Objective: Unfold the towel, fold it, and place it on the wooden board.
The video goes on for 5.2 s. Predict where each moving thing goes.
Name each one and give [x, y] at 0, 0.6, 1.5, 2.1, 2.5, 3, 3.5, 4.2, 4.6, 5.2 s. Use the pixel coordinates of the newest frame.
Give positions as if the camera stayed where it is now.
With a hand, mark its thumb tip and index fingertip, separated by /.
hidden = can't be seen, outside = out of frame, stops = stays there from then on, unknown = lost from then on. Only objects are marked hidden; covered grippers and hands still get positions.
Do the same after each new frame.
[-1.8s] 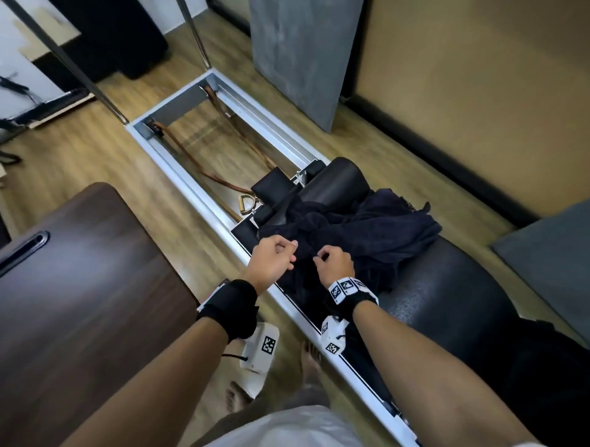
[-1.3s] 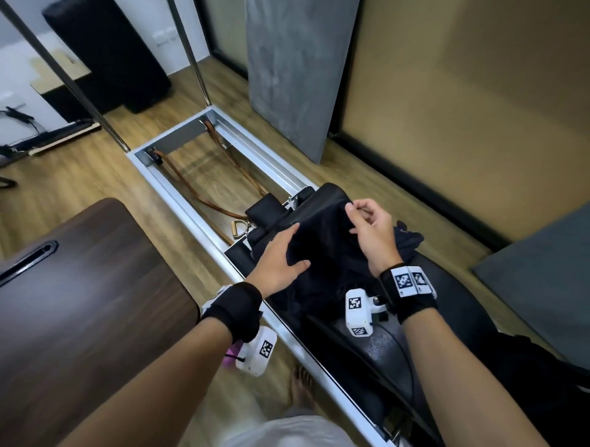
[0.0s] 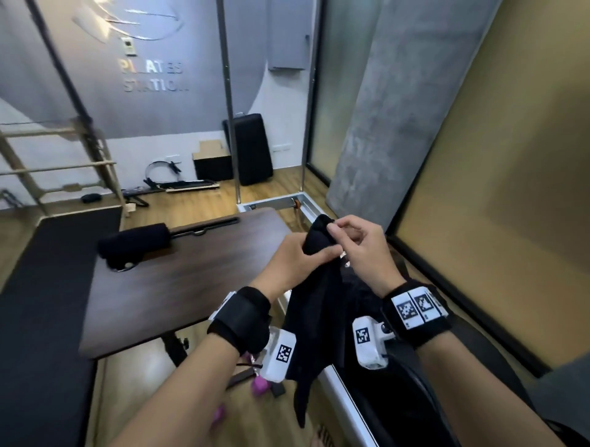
dark navy towel with logo: [316, 304] [257, 326] [236, 317] [239, 257] [242, 265] [242, 280] [242, 280] [243, 281] [242, 274] [244, 279]
left hand: [337, 253]/[330, 258] [183, 295]/[174, 309] [140, 254]/[140, 251] [169, 222]/[170, 224] [174, 220]/[174, 220] [177, 230]/[170, 222] [192, 272]/[194, 278] [203, 272]/[200, 276] [207, 225]/[208, 225] [204, 291]/[198, 296]
right hand: [332, 225]/[331, 234] [328, 224]/[318, 243] [311, 222]/[313, 225] [278, 198]/[281, 201] [268, 199]/[269, 201] [267, 214]/[271, 209] [271, 247]/[269, 248] [281, 259]/[283, 263] [246, 218]/[246, 219] [286, 273]/[293, 272]

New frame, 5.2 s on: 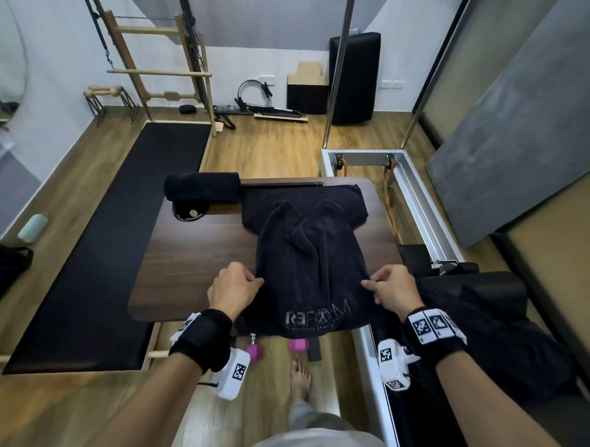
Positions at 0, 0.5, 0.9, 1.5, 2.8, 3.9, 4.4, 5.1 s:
dark navy towel with logo: [309, 263] [311, 253] [310, 251] [309, 233] [308, 237] [313, 174] [324, 203] [331, 186]
left hand: [261, 277]/[252, 281] [273, 273]/[266, 266] [280, 326]/[275, 296] [251, 248]/[261, 241] [265, 190]/[262, 192] [227, 125]/[226, 123] [220, 126]/[225, 116] [216, 131]/[220, 123]
right hand: [365, 281]/[374, 284] [371, 277]/[369, 270] [358, 307]/[364, 285] [387, 254]/[377, 251] [358, 192]/[361, 189] [416, 125]/[423, 130] [459, 109]/[469, 111] [474, 124]/[480, 130]

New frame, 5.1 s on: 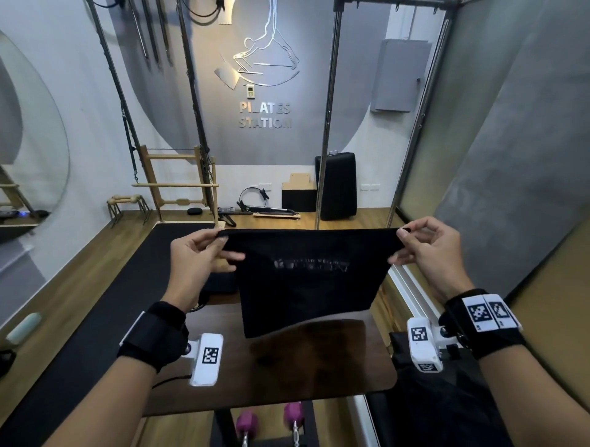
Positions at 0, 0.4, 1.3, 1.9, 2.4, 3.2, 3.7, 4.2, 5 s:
dark navy towel with logo: [311, 277] [309, 318] [305, 340] [302, 336] [303, 333] stops
left hand: [223, 241]/[226, 234] [217, 237]/[224, 241] [225, 332]/[230, 344] [242, 306]/[243, 310] [292, 333]/[288, 344] [295, 371]/[287, 339] [278, 411]/[286, 393] [282, 375]/[276, 384] [298, 391]/[289, 381]
right hand: [400, 231]/[405, 235] [395, 232]/[399, 238] [387, 333]/[390, 339] [356, 305]/[361, 308] [347, 323]/[345, 324] [320, 409]/[305, 384] [327, 405]/[320, 382] [331, 383]/[325, 373] [326, 362]/[328, 364]

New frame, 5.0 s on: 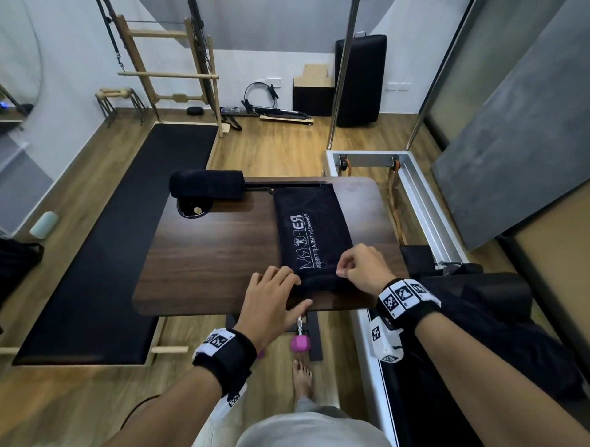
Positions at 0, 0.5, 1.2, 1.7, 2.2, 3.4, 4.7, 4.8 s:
dark navy towel with logo: [313, 241] [311, 233] [311, 234] [311, 229] [309, 225] [308, 207] [243, 211] [222, 213]
left hand: [307, 299]/[298, 289] [294, 269]/[295, 268] [313, 270]/[303, 253] [299, 245]/[295, 247] [309, 250]/[299, 226] [298, 191]/[286, 196] [215, 184]/[205, 200] [194, 184]/[185, 201]
right hand: [337, 273]/[339, 275] [327, 276]/[328, 267] [332, 259]/[326, 257] [321, 266]/[326, 238] [324, 230]/[324, 233] [323, 206]/[324, 190] [254, 190]/[265, 196] [235, 192]/[246, 198]

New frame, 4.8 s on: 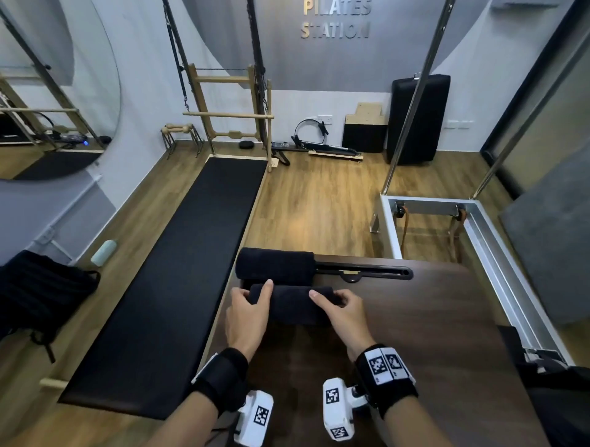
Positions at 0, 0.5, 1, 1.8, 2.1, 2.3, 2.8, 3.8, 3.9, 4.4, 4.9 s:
dark navy towel with logo: [292, 305] [271, 294] stops
left hand: [268, 280]/[254, 293] [235, 278]/[243, 286] [239, 279]/[242, 291] [230, 277]/[230, 284] [274, 286]/[274, 301] [341, 323]/[338, 331] outside outside outside outside outside
right hand: [314, 293]/[323, 295] [300, 285]/[304, 292] [302, 288]/[311, 296] [303, 288]/[310, 290] [328, 301]/[333, 305] [366, 333]/[366, 337] outside outside outside outside outside

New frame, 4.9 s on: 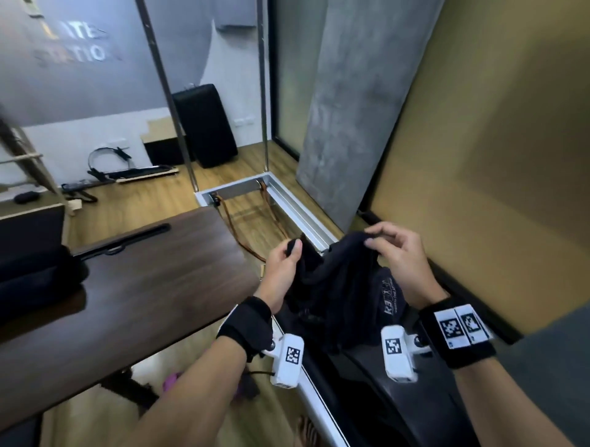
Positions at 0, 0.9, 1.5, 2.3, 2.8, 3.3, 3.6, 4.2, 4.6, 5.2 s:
dark navy towel with logo: [343, 290] [145, 428] outside [157, 347] [171, 284] [182, 293] [186, 301] [186, 301] [185, 302] [179, 296]
left hand: [297, 241]/[306, 252] [73, 365]/[80, 365] outside outside [48, 231]/[70, 238] [73, 234]/[89, 237] [91, 240]/[83, 236] [114, 311]/[116, 313] [111, 360]/[101, 363] [114, 249]/[112, 253]
right hand: [363, 247]/[359, 245] [194, 288]/[189, 296] [259, 269]/[245, 270] [223, 213]/[226, 212] [205, 195]/[203, 198] [196, 204]/[198, 208] [202, 210]/[200, 199] [211, 269]/[209, 269] [237, 301]/[239, 297] [176, 232]/[178, 234]

